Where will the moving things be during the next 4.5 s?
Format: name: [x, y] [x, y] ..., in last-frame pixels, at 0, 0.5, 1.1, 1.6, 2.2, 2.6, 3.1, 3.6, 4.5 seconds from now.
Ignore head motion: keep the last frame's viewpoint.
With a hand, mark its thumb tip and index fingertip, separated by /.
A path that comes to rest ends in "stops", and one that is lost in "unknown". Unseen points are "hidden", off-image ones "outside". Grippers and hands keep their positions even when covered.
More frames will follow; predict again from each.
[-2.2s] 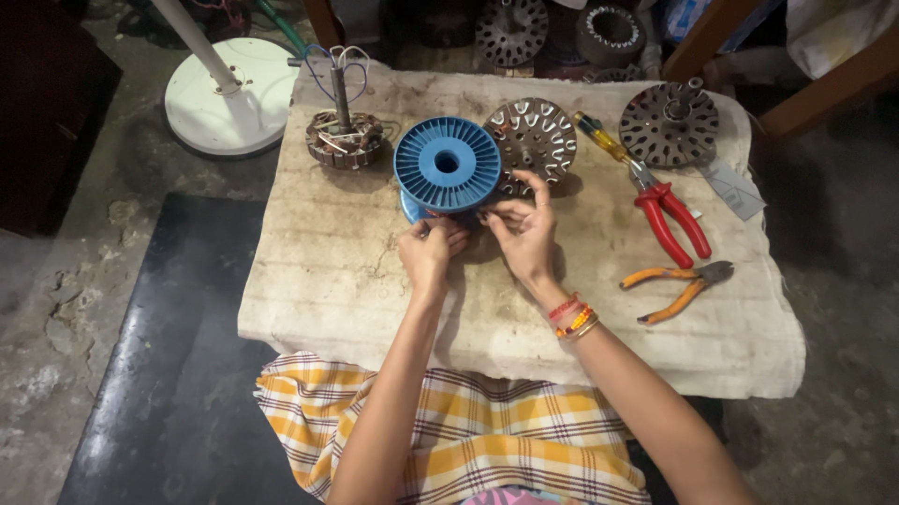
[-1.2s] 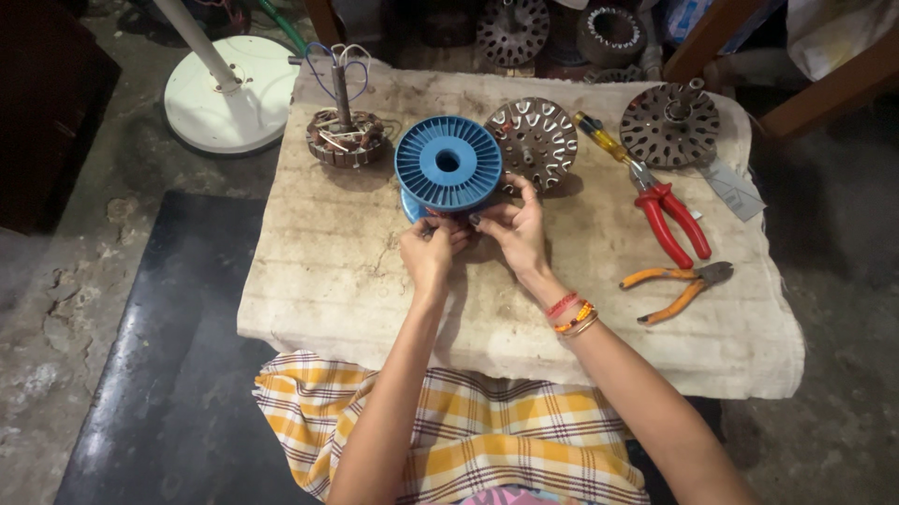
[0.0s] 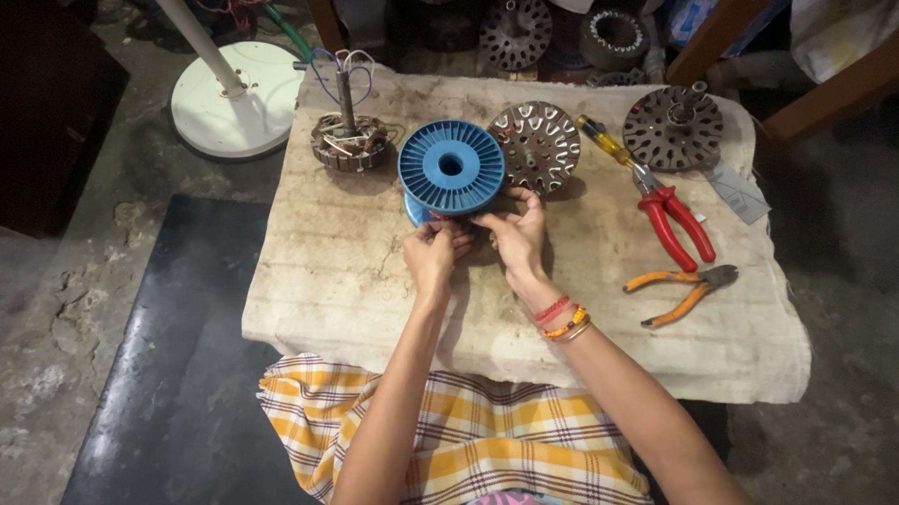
right hand: [478, 219]/[506, 193] [466, 216]/[499, 181] [466, 224]/[487, 194] [469, 227]/[490, 195] [475, 223]/[493, 187] [473, 218]/[499, 192] [468, 217]/[496, 188] [463, 216]/[487, 185] [463, 214]/[488, 186]

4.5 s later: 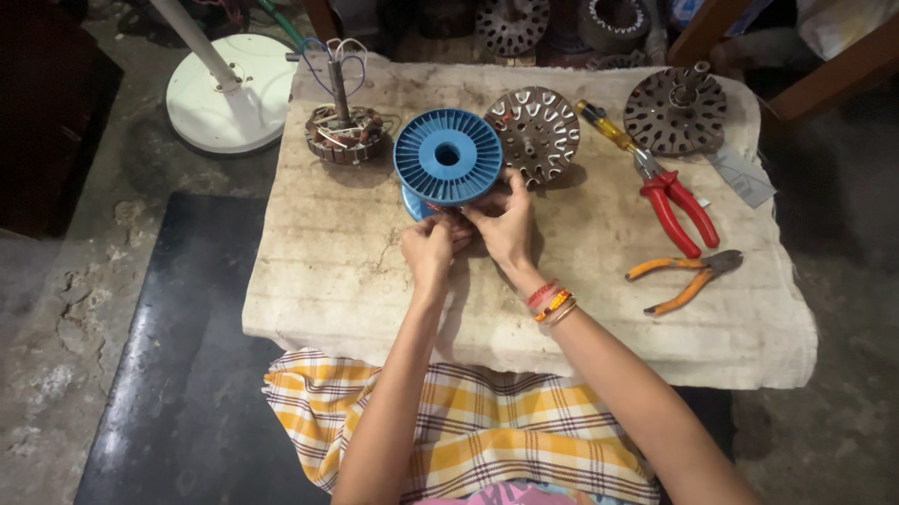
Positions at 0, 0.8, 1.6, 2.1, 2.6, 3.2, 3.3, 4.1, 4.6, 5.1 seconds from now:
blue wire spool: [447, 166] [447, 166] [447, 166] [447, 166] [447, 166] [448, 166] [449, 167] [390, 176] [381, 184] [381, 184]
left hand: [446, 216]/[457, 217] [449, 207]/[456, 212] [444, 217]/[454, 214] [453, 212]/[452, 210] [450, 211]/[453, 211] [479, 199]/[434, 173] [479, 182]/[431, 150] [406, 208]/[374, 168] [464, 271]/[374, 252] [508, 154]/[496, 134]
right hand: [463, 204]/[487, 176] [479, 207]/[475, 200] [490, 205]/[488, 198] [480, 199]/[483, 197] [474, 201]/[476, 199] [513, 183]/[512, 176] [513, 185]/[512, 177] [518, 201]/[510, 191] [562, 183]/[584, 152] [611, 166]/[626, 144]

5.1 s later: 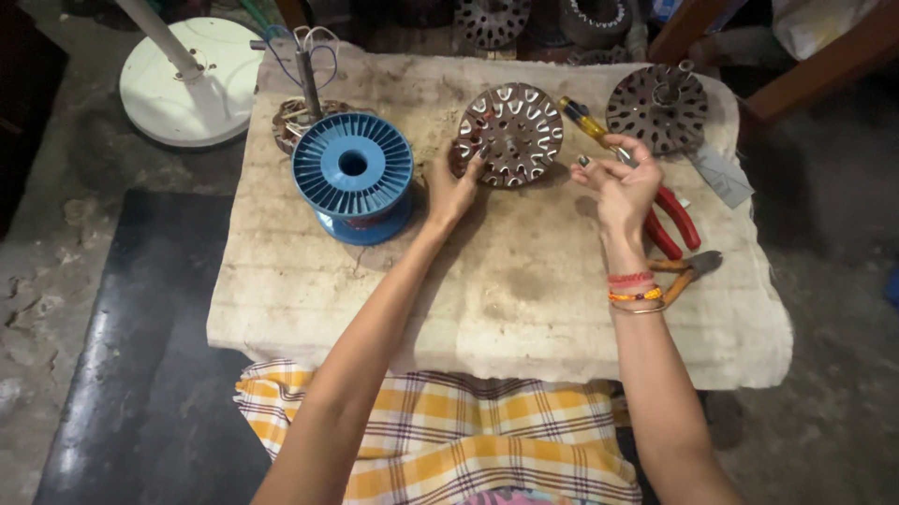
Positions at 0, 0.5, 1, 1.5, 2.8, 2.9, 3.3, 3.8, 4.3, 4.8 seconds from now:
metal fan stator with white slot liners and shaft: [510, 135] [490, 116] [458, 116] [447, 121] [484, 142] [482, 142] [488, 146] [483, 148] [480, 148] [488, 149]
left hand: [486, 148]/[474, 127] [469, 140]/[465, 132] [468, 159]/[467, 140] [466, 152]/[485, 143] [482, 162]/[426, 116] [480, 161]/[425, 116] [486, 165]/[437, 129] [487, 168]/[430, 145] [486, 166]/[430, 124] [484, 121]/[461, 108]
right hand: [589, 161]/[605, 139] [607, 123]/[629, 111] [590, 127]/[609, 115] [499, 147]/[517, 105] [528, 190]/[528, 124] [534, 186]/[535, 123] [591, 96]/[614, 51] [583, 84]/[588, 43] [571, 122]/[560, 85] [536, 89]/[519, 45]

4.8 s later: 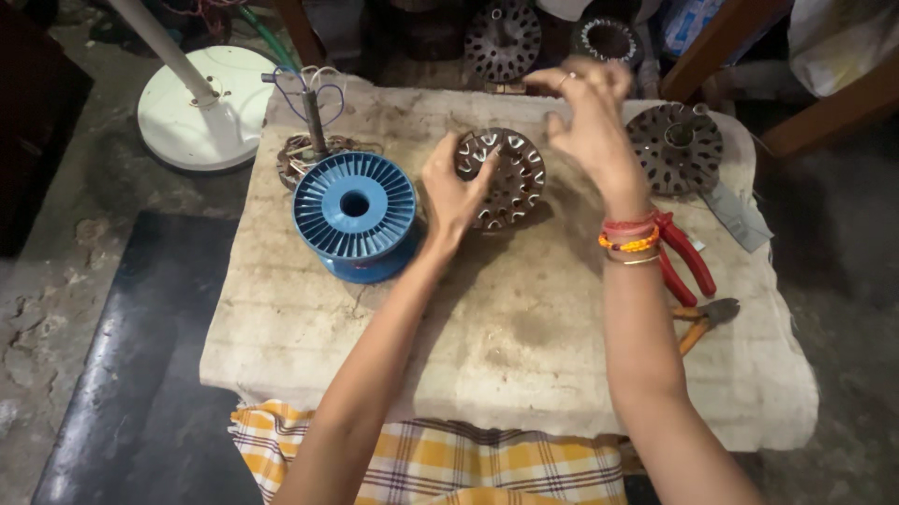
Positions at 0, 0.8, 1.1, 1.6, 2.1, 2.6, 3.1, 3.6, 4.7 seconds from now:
metal fan stator with white slot liners and shaft: [497, 180] [505, 199] [510, 201] [500, 198] [500, 197] [503, 197] [508, 197] [524, 200] [564, 188]
left hand: [494, 151]/[471, 138] [491, 173]/[475, 165] [494, 179]/[481, 168] [480, 176]/[471, 156] [483, 172]/[475, 155] [484, 173]/[477, 152] [472, 169]/[482, 148] [462, 160]/[491, 147] [533, 235]/[533, 195]
right hand: [546, 122]/[531, 80] [525, 124]/[514, 86] [537, 115]/[538, 78] [532, 150]/[518, 99] [518, 168]/[499, 126] [526, 167]/[506, 130] [535, 126]/[532, 79] [527, 171]/[515, 111] [557, 162]/[559, 106]

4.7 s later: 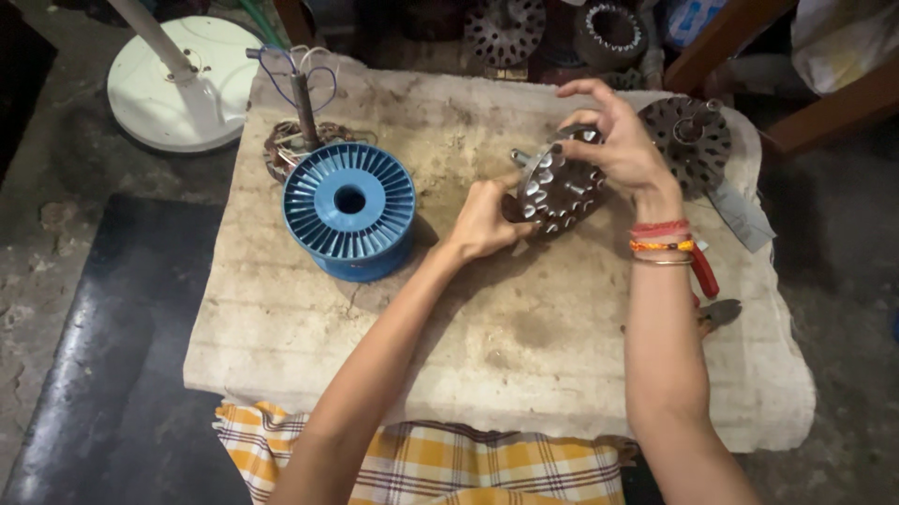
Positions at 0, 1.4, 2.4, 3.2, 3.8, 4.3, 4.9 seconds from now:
metal fan stator with white slot liners and shaft: [560, 180] [560, 187] [511, 179] [512, 179] [513, 177] [511, 172] [510, 164]
left hand: [527, 227]/[528, 186] [545, 243]/[524, 158] [515, 208]/[469, 118] [485, 177]/[471, 126] [480, 180]/[475, 129] [477, 174]/[467, 127] [478, 164]/[462, 128]
right hand: [555, 153]/[558, 94] [606, 120]/[611, 93] [533, 213]/[523, 196] [535, 216]/[525, 194] [530, 218]/[526, 210] [523, 211]/[519, 198] [531, 192]/[532, 187]

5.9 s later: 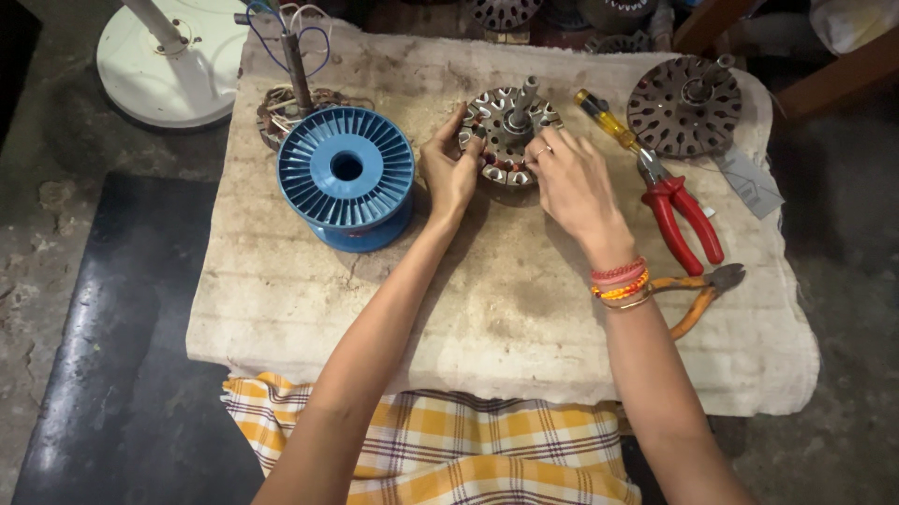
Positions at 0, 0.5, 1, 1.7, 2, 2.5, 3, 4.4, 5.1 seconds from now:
metal fan stator with white slot liners and shaft: [511, 133] [512, 132] [514, 133] [508, 124] [509, 121] [508, 125] [504, 118] [515, 151] [510, 149]
left hand: [479, 138]/[464, 101] [477, 136]/[464, 105] [476, 138]/[464, 106] [533, 202]/[531, 131] [507, 168]/[522, 133] [508, 158]/[522, 131] [492, 137]/[495, 104] [501, 154]/[502, 123] [492, 153]/[494, 117]
right hand: [535, 165]/[535, 160] [550, 147]/[552, 141] [540, 175]/[534, 166] [560, 141]/[558, 131] [538, 170]/[536, 158] [556, 195]/[562, 187] [625, 134]/[645, 123] [607, 25]/outside [604, 26]/outside

